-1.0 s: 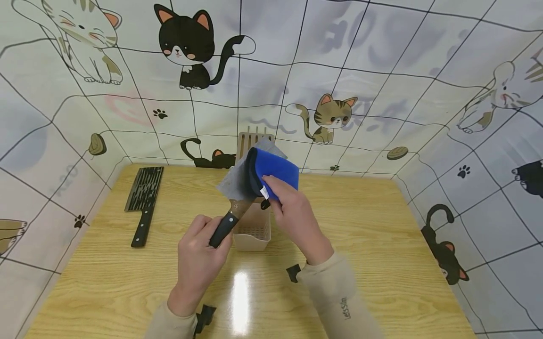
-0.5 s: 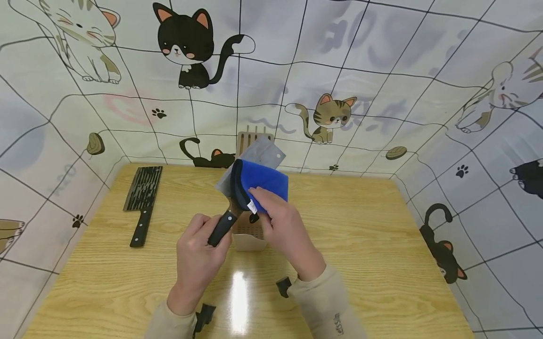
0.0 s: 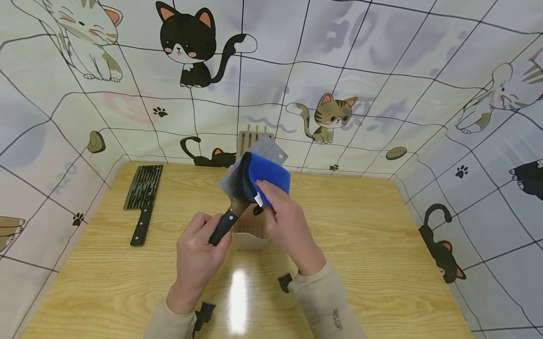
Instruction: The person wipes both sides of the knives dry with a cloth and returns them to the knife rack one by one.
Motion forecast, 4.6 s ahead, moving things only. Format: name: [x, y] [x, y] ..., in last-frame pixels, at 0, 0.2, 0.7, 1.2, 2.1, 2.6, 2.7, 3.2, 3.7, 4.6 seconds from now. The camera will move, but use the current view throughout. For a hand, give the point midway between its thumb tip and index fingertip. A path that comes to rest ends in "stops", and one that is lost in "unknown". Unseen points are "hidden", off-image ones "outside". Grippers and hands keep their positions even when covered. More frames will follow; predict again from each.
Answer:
blue cloth with black trim: [265, 180] [270, 174] [282, 158] [285, 157] [263, 180] [255, 185] [255, 186] [265, 176] [276, 162] [272, 169]
right hand: [265, 192] [269, 186] [280, 169] [281, 167] [258, 190] [250, 200] [250, 199] [260, 183] [271, 167] [265, 177]

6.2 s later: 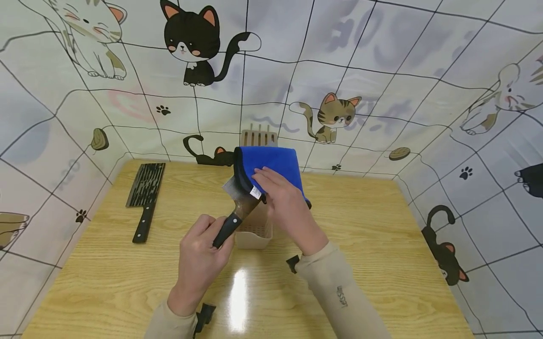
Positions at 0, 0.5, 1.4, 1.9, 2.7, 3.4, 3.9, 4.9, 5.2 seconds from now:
blue cloth with black trim: [270, 175] [282, 162] [268, 185] [263, 196] [261, 197] [282, 175] [290, 166] [264, 189] [263, 188]
right hand: [264, 184] [279, 169] [263, 196] [257, 211] [256, 216] [278, 185] [285, 175] [259, 203] [260, 203]

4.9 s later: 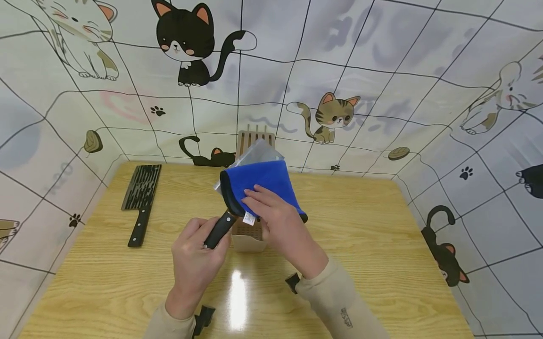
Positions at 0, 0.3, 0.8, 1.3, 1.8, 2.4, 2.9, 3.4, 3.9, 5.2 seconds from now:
blue cloth with black trim: [260, 191] [260, 191] [268, 180] [278, 162] [268, 173] [255, 182] [267, 171] [267, 173] [255, 195] [263, 188]
right hand: [256, 206] [256, 206] [266, 187] [275, 169] [262, 182] [249, 196] [259, 179] [260, 184] [245, 209] [259, 200]

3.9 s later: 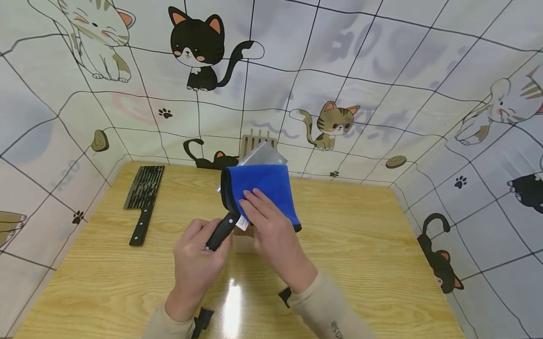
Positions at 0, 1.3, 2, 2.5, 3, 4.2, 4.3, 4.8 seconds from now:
blue cloth with black trim: [259, 195] [267, 189] [282, 171] [280, 168] [260, 179] [273, 173] [275, 173] [279, 165]
right hand: [249, 209] [262, 200] [277, 178] [276, 173] [253, 190] [269, 180] [271, 180] [286, 173]

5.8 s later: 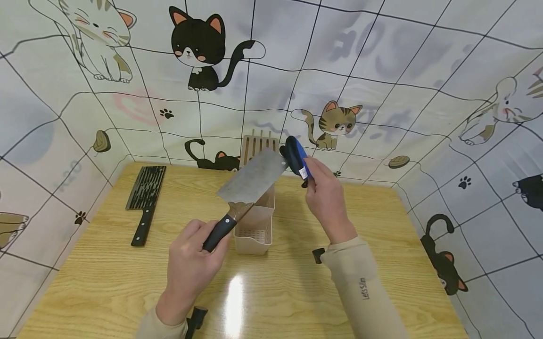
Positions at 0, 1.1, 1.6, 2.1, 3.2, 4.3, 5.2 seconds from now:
silver cleaver with black handle: [247, 189] [244, 173] [241, 170] [226, 182] [233, 156] [229, 146] [231, 141]
blue cloth with black trim: [297, 159] [314, 179] [311, 203] [318, 224] [316, 228] stops
left hand: [229, 231] [219, 215] [214, 207] [210, 205] [201, 179] [200, 148] [205, 135]
right hand: [312, 167] [328, 187] [323, 208] [313, 223] [295, 213] [276, 202] [275, 205]

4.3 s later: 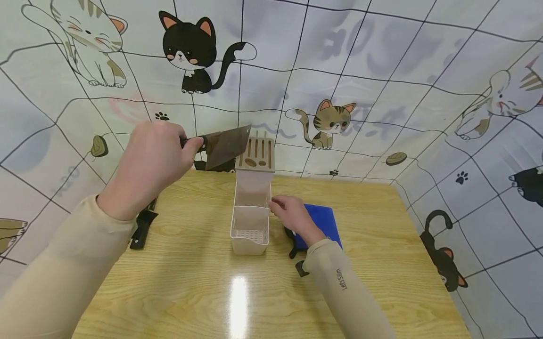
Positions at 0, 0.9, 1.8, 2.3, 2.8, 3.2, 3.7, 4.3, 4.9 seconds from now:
silver cleaver with black handle: [219, 147] [221, 141] [225, 138] [226, 137] [229, 137] [231, 135] [233, 133] [235, 132] [237, 137]
left hand: [190, 150] [195, 136] [214, 123] [218, 122] [220, 117] [224, 115] [225, 111] [232, 110] [238, 117]

